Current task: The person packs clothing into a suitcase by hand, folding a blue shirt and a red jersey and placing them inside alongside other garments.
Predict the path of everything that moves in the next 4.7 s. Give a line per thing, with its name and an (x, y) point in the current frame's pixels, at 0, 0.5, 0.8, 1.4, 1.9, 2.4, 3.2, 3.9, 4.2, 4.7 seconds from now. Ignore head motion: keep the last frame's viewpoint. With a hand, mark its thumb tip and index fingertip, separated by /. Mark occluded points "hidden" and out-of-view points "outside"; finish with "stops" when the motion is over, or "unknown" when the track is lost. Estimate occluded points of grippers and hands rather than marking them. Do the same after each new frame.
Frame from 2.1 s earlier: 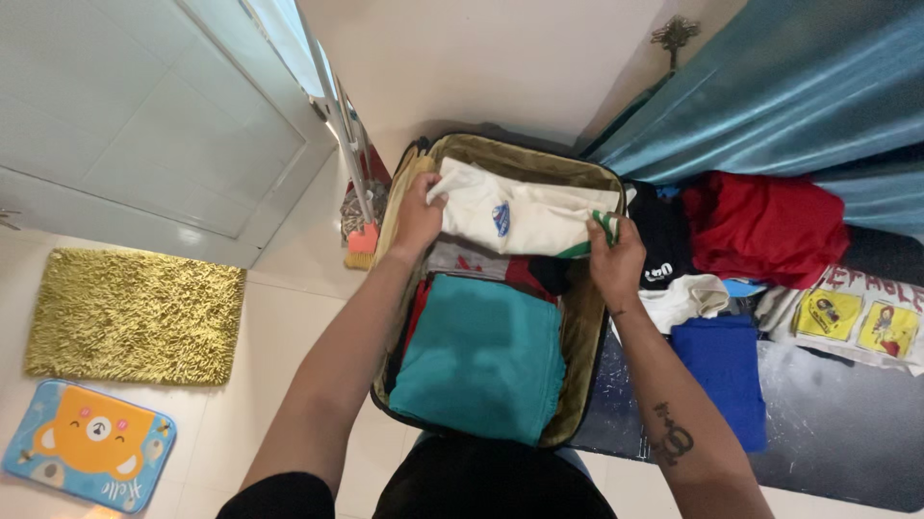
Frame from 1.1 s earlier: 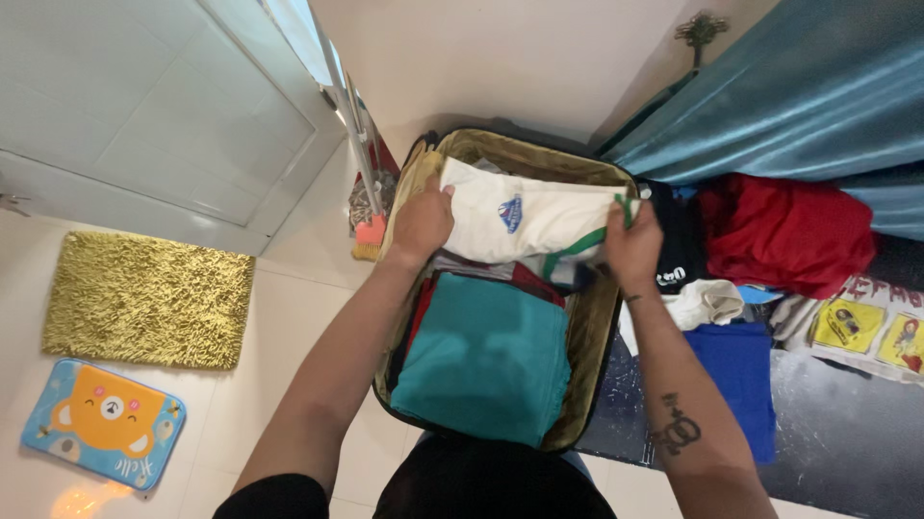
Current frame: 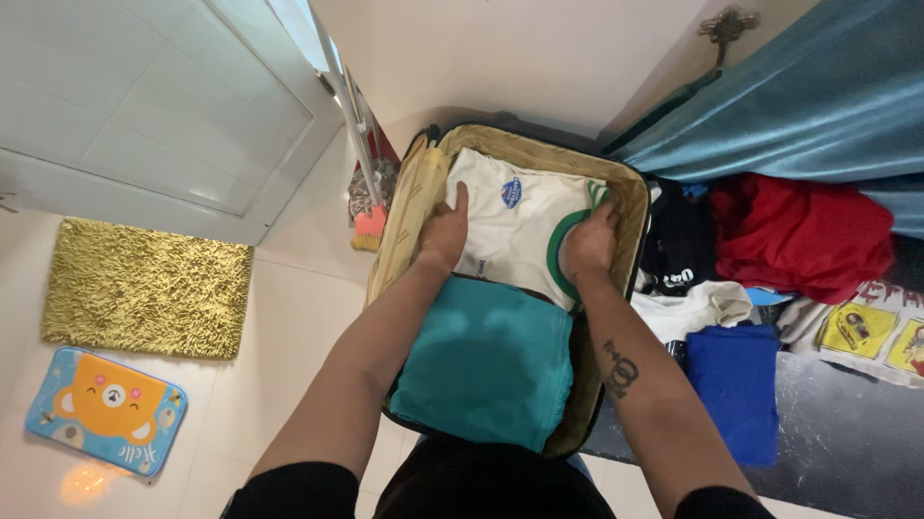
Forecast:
white T-shirt with green collar: (520, 226) (525, 219) (525, 208) (520, 206) (533, 215) stops
blue polo shirt: (732, 392) (732, 392) (732, 392) (732, 392) (732, 392) (732, 392) (732, 392) (729, 375) (723, 372) (730, 385)
left hand: (452, 225)/(456, 192) (519, 226)/(501, 171) (513, 218)/(505, 166) (504, 213)/(498, 167) (525, 225)/(519, 182) (633, 407)/(619, 343) (601, 388)/(593, 357) (606, 403)/(593, 375) (654, 427)/(644, 395) (689, 387)/(668, 375)
right hand: (589, 225)/(614, 196) (528, 224)/(569, 183) (526, 224)/(562, 187) (522, 220)/(557, 185) (548, 243)/(567, 206) (613, 334)/(613, 302) (719, 435)/(741, 394) (753, 401)/(783, 383) (753, 396)/(758, 386) (693, 437)/(678, 402)

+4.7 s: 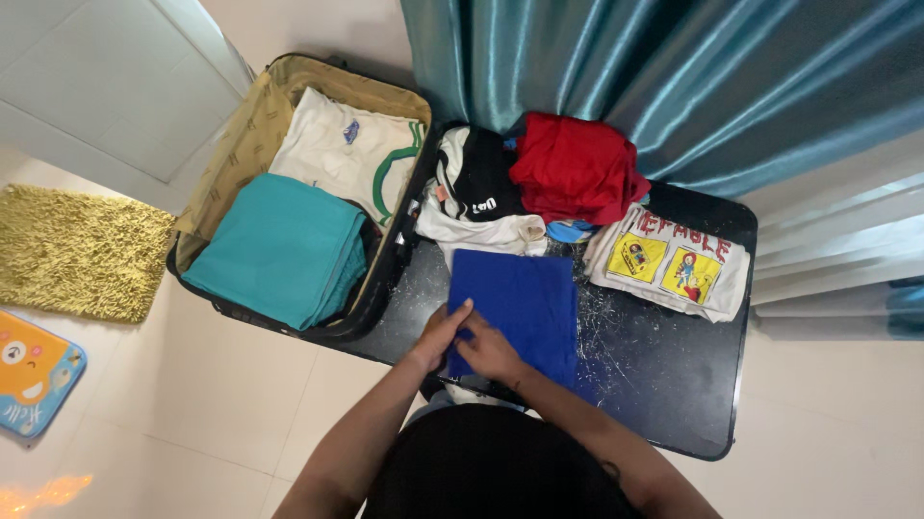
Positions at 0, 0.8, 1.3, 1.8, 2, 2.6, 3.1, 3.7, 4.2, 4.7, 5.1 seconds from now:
blue polo shirt: (515, 314) (508, 316) (505, 314) (508, 313) (508, 309) (525, 331) (506, 314) stops
left hand: (468, 306)/(467, 305) (453, 330)/(448, 334) (448, 334)/(436, 308) (441, 351)/(457, 329) (431, 349)/(456, 326) (455, 280)/(447, 288) (450, 320)/(420, 302) (453, 320)/(425, 308) (455, 318)/(427, 310) (454, 307)/(428, 298) (459, 307)/(436, 298)
right hand: (462, 346)/(461, 321) (474, 383)/(473, 332) (512, 362)/(497, 323) (564, 373)/(550, 341) (570, 365)/(556, 337) (612, 317)/(609, 305) (563, 322)/(580, 328) (551, 327)/(580, 325) (551, 326)/(572, 330) (551, 324)/(554, 326) (547, 326)/(545, 327)

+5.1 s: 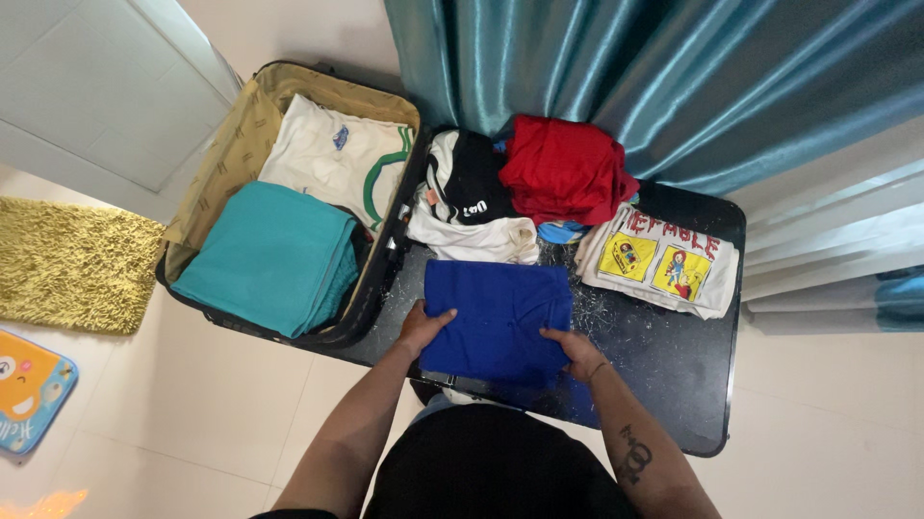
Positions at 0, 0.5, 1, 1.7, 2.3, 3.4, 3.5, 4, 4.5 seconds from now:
blue polo shirt: (497, 321) (499, 329) (515, 305) (453, 190) (356, 144) (337, 149) (340, 151) (326, 149) (331, 155)
left hand: (455, 313)/(431, 304) (446, 317)/(439, 303) (452, 278)/(448, 266) (377, 155)/(379, 144) (282, 108)/(286, 100) (275, 139)/(275, 121) (280, 141)/(280, 121) (284, 153)/(286, 106) (267, 186)/(304, 118)
right hand: (542, 331)/(541, 332) (547, 344)/(543, 337) (570, 327)/(563, 317) (509, 219)/(511, 200) (413, 169)/(417, 153) (373, 169)/(387, 151) (372, 172)/(388, 149) (348, 168)/(382, 126) (336, 205)/(355, 132)

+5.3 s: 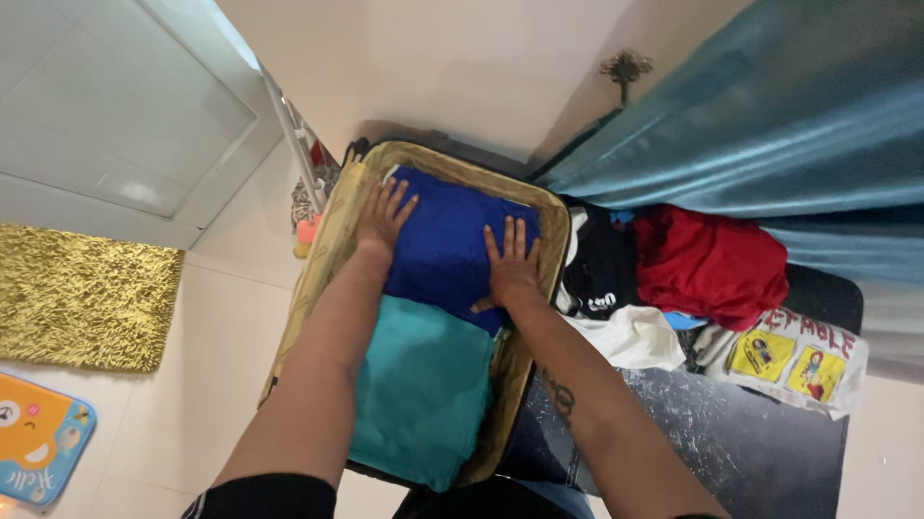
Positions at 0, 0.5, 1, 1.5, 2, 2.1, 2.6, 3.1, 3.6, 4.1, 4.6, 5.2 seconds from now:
white T-shirt with yellow cartoon print: (787, 360) (787, 360) (787, 360) (787, 360) (787, 360) (787, 360) (787, 360) (787, 360) (787, 360) (803, 350) (799, 357) (781, 355)
left hand: (395, 228)/(415, 198) (448, 274)/(453, 219) (577, 386)/(576, 338) (650, 466)/(635, 408) (637, 497)/(632, 424) (635, 496)/(632, 424) (635, 499)/(634, 425) (642, 503)/(636, 428) stops
right hand: (476, 314)/(490, 225) (494, 303)/(505, 242) (606, 395)/(630, 354) (707, 462)/(729, 425) (752, 438)/(788, 398) (771, 417)/(804, 372) (774, 382)/(794, 342) (764, 402)/(799, 347) (764, 390)/(791, 344) (784, 373)/(789, 344) (782, 354)/(804, 312) (785, 354)/(801, 313)

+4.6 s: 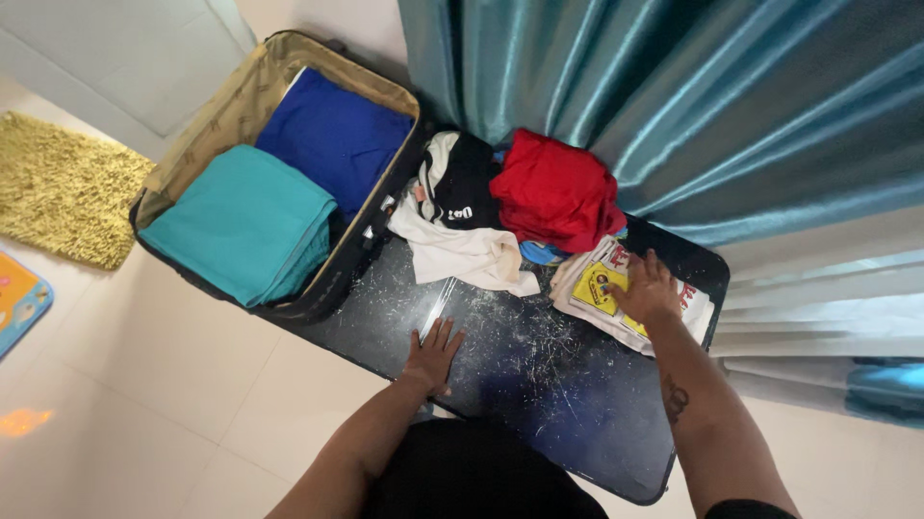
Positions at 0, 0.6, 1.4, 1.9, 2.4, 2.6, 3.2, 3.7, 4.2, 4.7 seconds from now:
white T-shirt with yellow cartoon print: (631, 297) (627, 304) (617, 320) (539, 326) (488, 353) (487, 354) (491, 353) (523, 364) (527, 367) (477, 343)
left hand: (448, 396)/(462, 330) (449, 397)/(463, 330) (488, 382)/(478, 328) (489, 299)/(522, 309) (462, 350)/(444, 336) (458, 355)/(442, 342) (474, 360)/(450, 339) (486, 366)/(462, 345) (486, 368)/(468, 354) (444, 302)/(437, 286)
right hand: (609, 287)/(636, 252) (622, 296)/(646, 264) (622, 312)/(635, 287) (550, 316)/(548, 299) (506, 351)/(523, 344) (505, 352)/(535, 337) (483, 339)/(507, 319) (580, 368)/(576, 357) (582, 385)/(581, 387) (496, 409)/(493, 418)

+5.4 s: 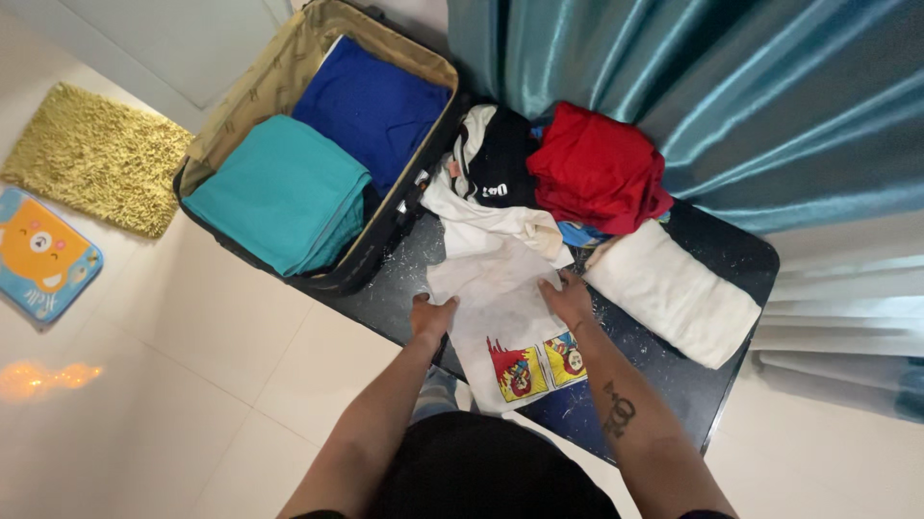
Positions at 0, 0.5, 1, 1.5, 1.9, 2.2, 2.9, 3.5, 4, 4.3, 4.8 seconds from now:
white T-shirt with yellow cartoon print: (508, 326) (507, 324) (468, 234) (492, 303) (494, 308) (496, 308) (486, 306) (478, 286) (496, 289) (515, 284) (530, 296)
left hand: (457, 300)/(423, 297) (450, 300)/(446, 301) (404, 244)/(398, 233) (460, 370)/(465, 370) (470, 366)/(445, 366) (485, 371)/(464, 374) (500, 364)/(486, 350) (482, 353)/(498, 345) (427, 256)/(449, 248) (480, 238)/(487, 234) (525, 249)/(528, 244)
right hand: (541, 283)/(561, 274) (535, 293)/(542, 289) (523, 231)/(523, 222) (562, 313)/(554, 313) (546, 326)/(555, 329) (551, 340)/(538, 330) (499, 344)/(522, 352) (501, 341)/(515, 333) (525, 342)/(530, 340) (526, 345)/(535, 337) (538, 353)/(551, 342)

